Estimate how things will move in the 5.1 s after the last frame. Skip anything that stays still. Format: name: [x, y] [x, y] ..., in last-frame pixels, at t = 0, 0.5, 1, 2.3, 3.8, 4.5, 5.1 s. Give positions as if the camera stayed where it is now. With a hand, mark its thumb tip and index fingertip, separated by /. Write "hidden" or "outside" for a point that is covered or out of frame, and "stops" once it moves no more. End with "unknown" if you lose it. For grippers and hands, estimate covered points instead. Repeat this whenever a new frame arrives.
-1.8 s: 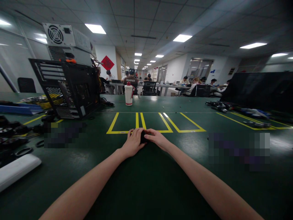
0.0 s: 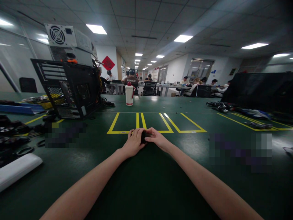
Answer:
black rounded plastic part: [143, 137] [141, 142] [136, 151] stops
left hand: [145, 143]/[146, 131] [142, 149]/[143, 135] [138, 159]/[139, 143] [140, 158]/[141, 142] stops
right hand: [146, 139]/[145, 132] [143, 141]/[141, 136] [139, 157]/[139, 145] [142, 155]/[141, 146] [142, 156]/[142, 146] [143, 152]/[142, 146] [142, 152]/[141, 145]

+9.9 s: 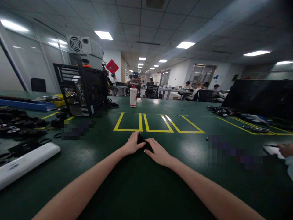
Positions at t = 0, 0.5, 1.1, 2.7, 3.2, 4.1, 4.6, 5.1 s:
black rounded plastic part: [140, 139] [142, 133] [136, 148] hidden hidden [147, 137] stops
black rounded plastic cover: [148, 145] [154, 136] [156, 146] hidden hidden hidden hidden hidden
left hand: [144, 143]/[141, 133] [147, 138]/[143, 127] [140, 155]/[140, 140] unknown
right hand: [147, 150]/[145, 140] [153, 138]/[153, 132] [156, 150]/[155, 140] unknown

